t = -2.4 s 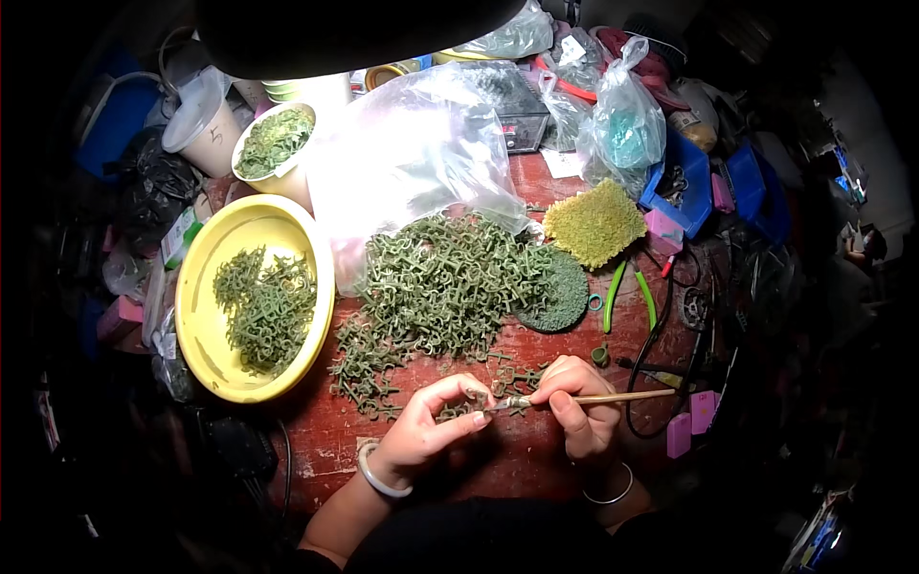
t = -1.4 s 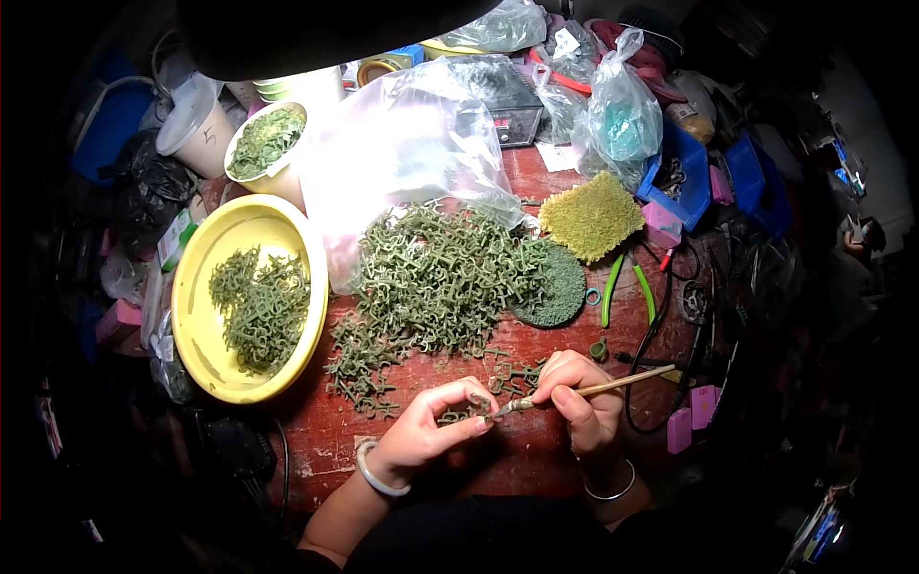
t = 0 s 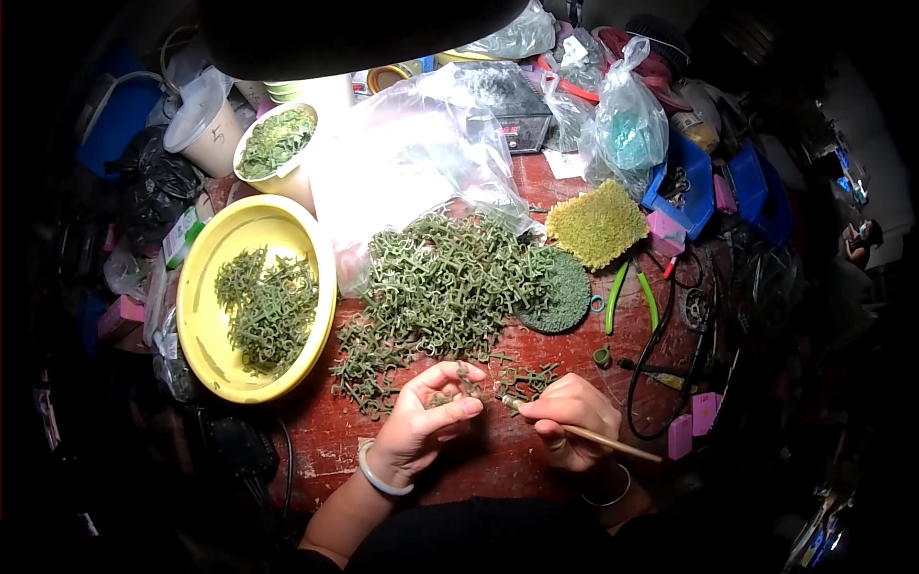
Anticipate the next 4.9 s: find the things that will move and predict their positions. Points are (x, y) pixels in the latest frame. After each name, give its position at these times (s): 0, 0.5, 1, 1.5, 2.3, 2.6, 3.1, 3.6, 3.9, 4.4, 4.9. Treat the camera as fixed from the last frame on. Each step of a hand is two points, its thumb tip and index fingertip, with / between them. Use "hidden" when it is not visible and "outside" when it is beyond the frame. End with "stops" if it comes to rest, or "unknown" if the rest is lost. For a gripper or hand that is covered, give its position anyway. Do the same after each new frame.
wooden-handled craft knife: (574, 430) (562, 437) (562, 437) (575, 423) (570, 430) (560, 441) (585, 407) (575, 422) stops
right hand: (529, 427)/(529, 408) (516, 435)/(517, 411) (514, 436)/(517, 412) (533, 426)/(527, 409) (521, 429)/(522, 412) (508, 437)/(517, 413) (543, 412)/(531, 402) (539, 411)/(525, 408) (533, 412)/(523, 407) (541, 412)/(523, 409) (541, 413)/(524, 408)

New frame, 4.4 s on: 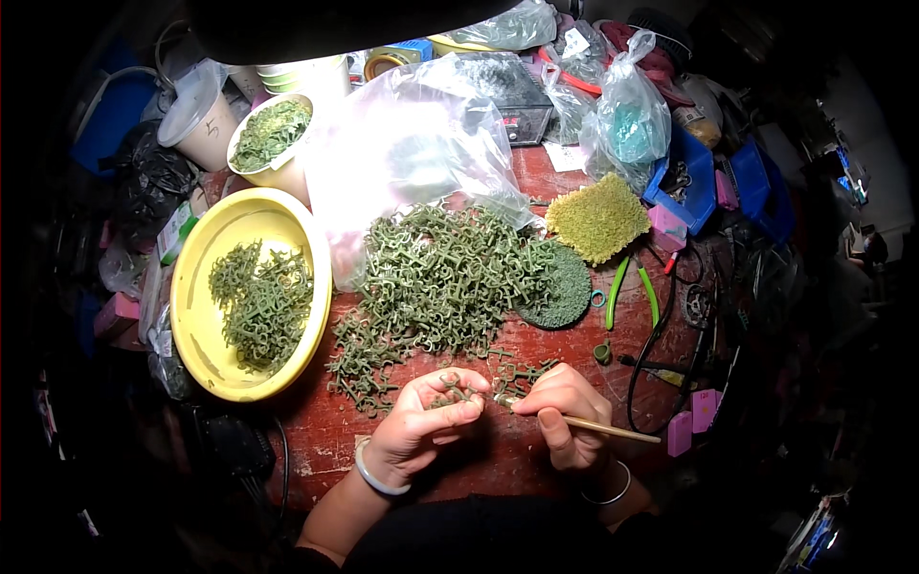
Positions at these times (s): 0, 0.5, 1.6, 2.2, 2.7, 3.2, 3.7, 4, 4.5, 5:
wooden-handled craft knife: (573, 420) (573, 420) (566, 435) (536, 407) (524, 415) (548, 391) (550, 393) (544, 401) (578, 416) (574, 420)
small green plastic sprig: (459, 389) (462, 392) (469, 392) (482, 396) (482, 396) (491, 388) (499, 401) (491, 407) (471, 396) (471, 395)
left hand: (475, 411)/(482, 385) (475, 412)/(483, 386) (485, 413)/(483, 381) (488, 409)/(482, 377) (487, 416)/(490, 378) (485, 407)/(489, 379) (473, 389)/(499, 392) (479, 402)/(496, 398) (454, 382)/(479, 372) (458, 384)/(482, 375)
right hand: (541, 410)/(523, 406) (541, 412)/(524, 406) (521, 427)/(517, 412) (503, 406)/(511, 386) (493, 409)/(503, 393) (515, 390)/(526, 370) (516, 396)/(517, 366) (507, 407)/(506, 374) (540, 416)/(525, 396) (538, 420)/(525, 398)

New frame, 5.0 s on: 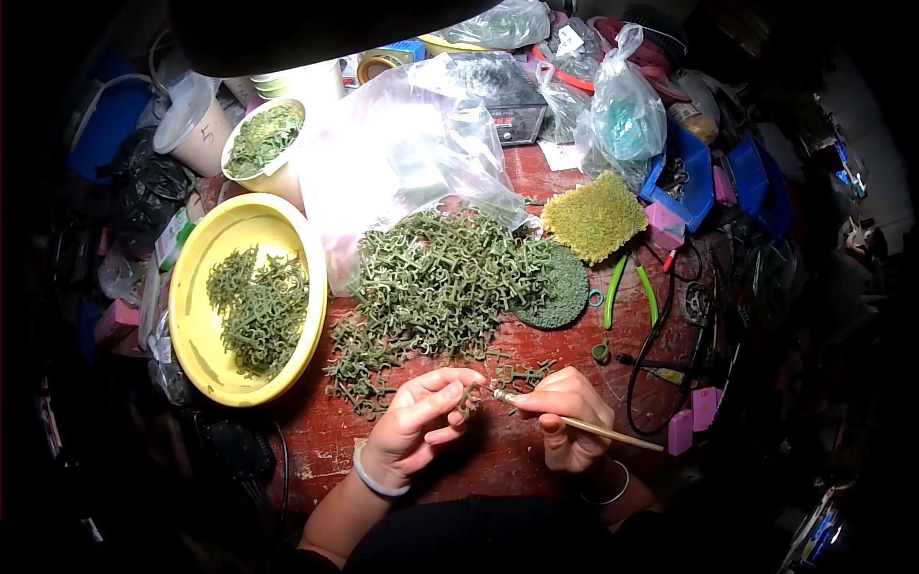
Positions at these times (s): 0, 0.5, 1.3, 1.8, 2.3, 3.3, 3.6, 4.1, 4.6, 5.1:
wooden-handled craft knife: (572, 422) (558, 407) (560, 394) (560, 371) (555, 370) (513, 384) (526, 383) (542, 376) (546, 387) (544, 387)
small green plastic sprig: (468, 397) (490, 389) (492, 386) hidden hidden hidden hidden hidden hidden hidden
left hand: (456, 387)/(479, 377) (467, 397)/(483, 382) (471, 397)/(472, 375) (457, 390)/(445, 388) (458, 383)/(453, 379) (465, 385)/(467, 366) (477, 396)/(481, 381) (484, 403)/(484, 386) (477, 397)/(476, 378) (479, 404)/(475, 388)
right hand: (535, 422)/(522, 400) (526, 393)/(522, 377) (531, 380)/(527, 362) (541, 371)/(543, 360) (534, 376)/(542, 364) (483, 400)/(486, 374) (494, 390)/(501, 371) (507, 374)/(512, 365) (497, 396)/(510, 382) (500, 397)/(510, 385)

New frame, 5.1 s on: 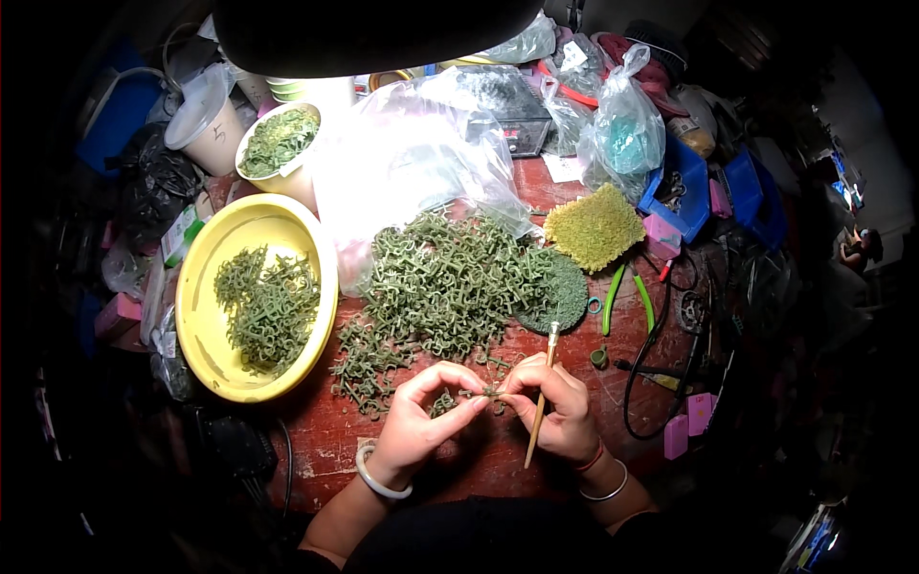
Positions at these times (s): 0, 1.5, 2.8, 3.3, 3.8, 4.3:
wooden-handled craft knife: (544, 389) (547, 427) (538, 393) (547, 390) (564, 393) (588, 394)
small green plastic sprig: (490, 393) (471, 389) (492, 400) stops
left hand: (481, 405)/(478, 389) (459, 392)/(453, 389) (493, 419)/(483, 389) (494, 419)/(488, 395) (484, 406)/(480, 386) (489, 412)/(490, 381)
right hand: (502, 398)/(512, 386) (514, 412)/(503, 400) (502, 400)/(500, 380) (508, 395)/(510, 369) (565, 381)/(542, 347) (560, 384)/(546, 382)

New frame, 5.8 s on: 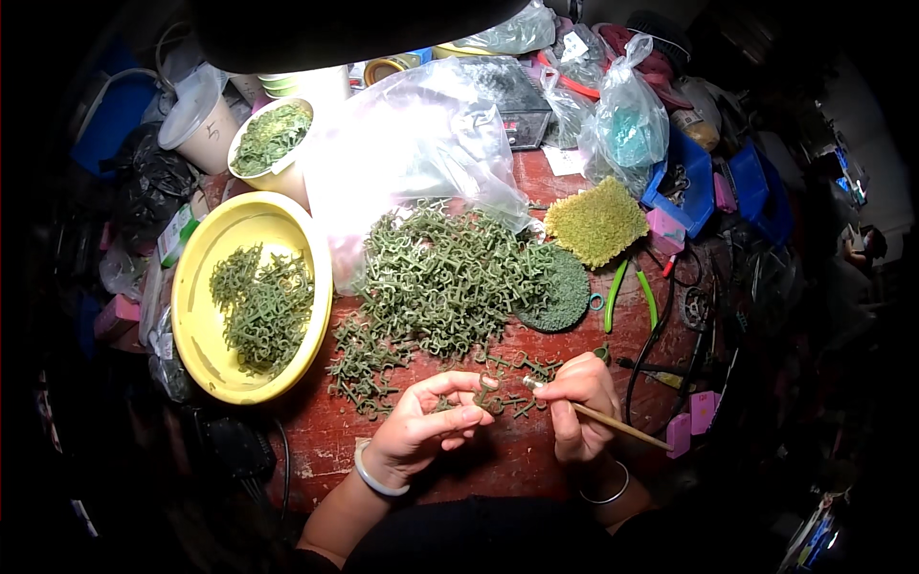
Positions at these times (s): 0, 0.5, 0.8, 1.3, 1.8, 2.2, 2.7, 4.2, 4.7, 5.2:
wooden-handled craft knife: (587, 413) (592, 431) (591, 441) (582, 450) (598, 440) (585, 434) (582, 432) (586, 419) (586, 420) (566, 440)
small green plastic sprig: (488, 399) (494, 406) (498, 416) (498, 416) (494, 403) (493, 401) (482, 386) (478, 385) stops
handful of green plastic sprigs: (442, 405) (450, 415) (451, 420) (449, 422) (443, 410) (440, 409) (435, 402) stops
left hand: (473, 412)/(487, 380) (486, 424)/(499, 393) (489, 431)/(502, 400) (490, 431)/(502, 403) (485, 420)/(488, 390) (479, 413)/(482, 387) (464, 399)/(475, 374) (471, 401)/(470, 372) (476, 402)/(473, 369) (478, 405)/(474, 368)
right hand: (554, 399)/(541, 392) (557, 415)/(548, 409) (553, 435)/(542, 431) (540, 439)/(532, 429) (559, 428)/(552, 419) (544, 420)/(535, 413) (542, 416)/(533, 410) (549, 400)/(540, 392) (547, 401)/(538, 395) (519, 420)/(513, 417)

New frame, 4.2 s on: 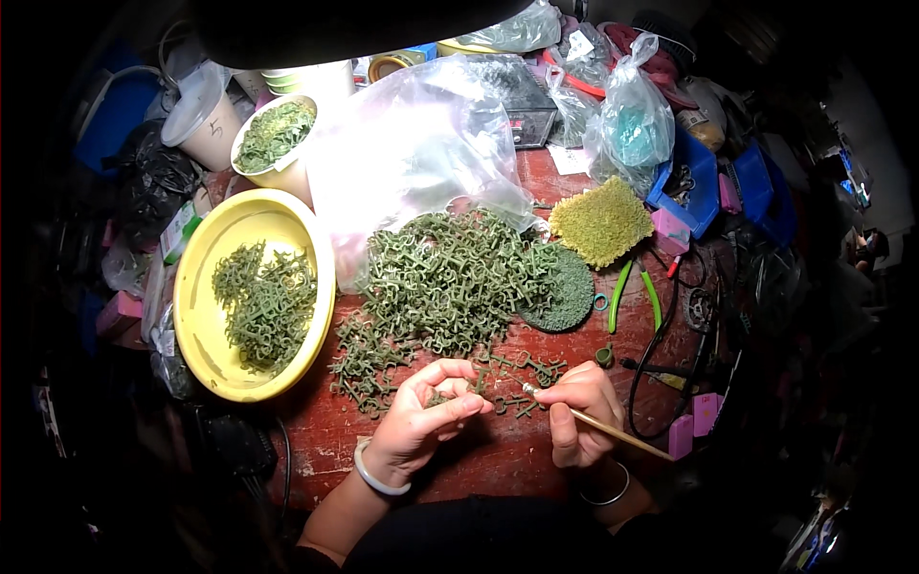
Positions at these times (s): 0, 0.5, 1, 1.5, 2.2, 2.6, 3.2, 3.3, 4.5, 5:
wooden-handled craft knife: (589, 420) (588, 421) (568, 441) (577, 425) (599, 404) (519, 387) (510, 387) (512, 388) (547, 409) (551, 405)
small green plastic sprig: (481, 385) (482, 380) (477, 383) (479, 385) (462, 387) hidden hidden hidden hidden hidden
handful of green plastic sprigs: (437, 399) (437, 400) (437, 400) (436, 400) (437, 398) (431, 392) (422, 383) (421, 384) (433, 391) (444, 402)
left hand: (474, 400)/(473, 372) (478, 402)/(476, 369) (481, 404)/(477, 368) (482, 407)/(474, 374) (477, 404)/(472, 379) (434, 371)/(442, 377) (450, 369)/(456, 352) (451, 369)/(457, 354) (471, 382)/(480, 368) (483, 399)/(489, 387)
right hand: (552, 400)/(543, 393) (550, 401)/(542, 396) (522, 421)/(516, 417) (536, 412)/(527, 408) (554, 385)/(546, 376) (508, 377)/(509, 365) (493, 387)/(489, 359) (496, 384)/(494, 358) (509, 398)/(520, 390) (516, 395)/(527, 386)

